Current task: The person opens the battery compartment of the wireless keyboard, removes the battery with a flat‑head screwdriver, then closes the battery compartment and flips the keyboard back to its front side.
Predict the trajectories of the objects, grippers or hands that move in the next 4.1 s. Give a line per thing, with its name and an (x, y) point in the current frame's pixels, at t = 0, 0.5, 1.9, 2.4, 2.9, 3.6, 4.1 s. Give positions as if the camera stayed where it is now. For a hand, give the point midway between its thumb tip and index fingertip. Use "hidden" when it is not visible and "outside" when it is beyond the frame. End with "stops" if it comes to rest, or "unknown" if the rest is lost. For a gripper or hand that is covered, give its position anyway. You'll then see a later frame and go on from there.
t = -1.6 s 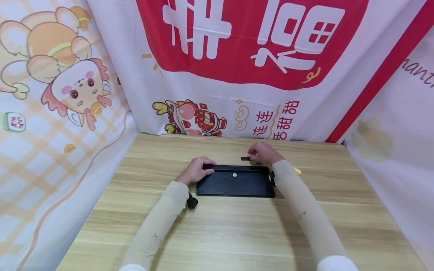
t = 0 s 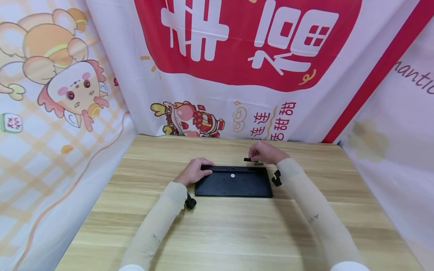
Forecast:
small black battery cover: (249, 160) (254, 164) (253, 168) stops
right hand: (248, 160) (253, 164) (252, 168) stops

